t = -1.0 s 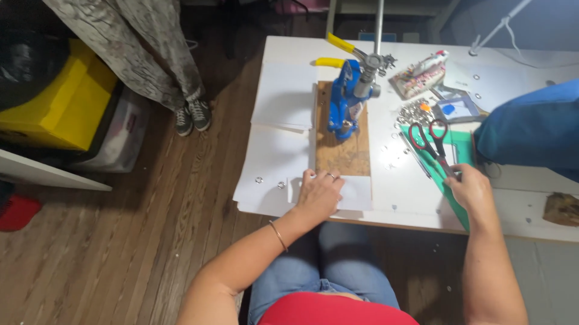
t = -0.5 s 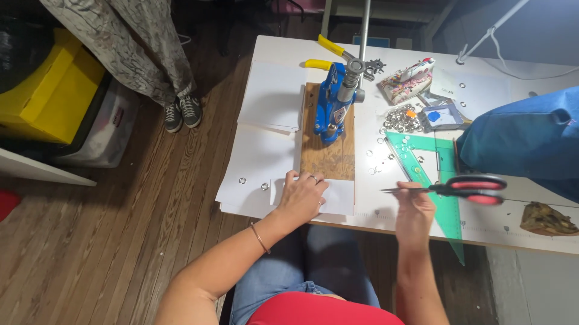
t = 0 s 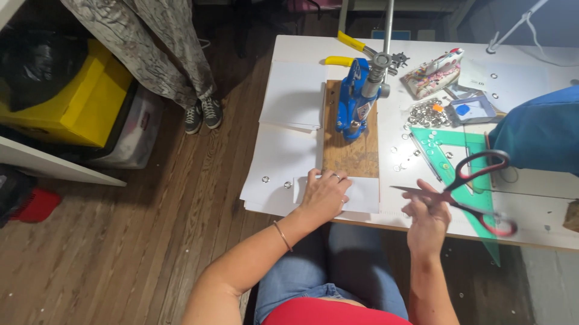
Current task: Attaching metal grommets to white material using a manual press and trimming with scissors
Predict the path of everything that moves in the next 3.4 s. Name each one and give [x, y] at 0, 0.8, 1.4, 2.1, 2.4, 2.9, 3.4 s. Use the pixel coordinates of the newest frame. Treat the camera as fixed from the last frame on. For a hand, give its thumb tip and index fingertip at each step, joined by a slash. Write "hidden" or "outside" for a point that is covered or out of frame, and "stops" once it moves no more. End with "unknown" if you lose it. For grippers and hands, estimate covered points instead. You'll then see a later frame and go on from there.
black and red scissors: [450, 197] [403, 193] [406, 198] [404, 192] stops
left hand: [346, 199]/[348, 186] [345, 199]/[348, 185] [346, 198]/[349, 182] [346, 195]/[349, 180] [342, 191]/[340, 174] [348, 192]/[344, 197] [347, 182]/[343, 178]
right hand: [413, 197]/[419, 182] [374, 194]/[378, 193] [374, 189]/[380, 191] [372, 185]/[376, 187] stops

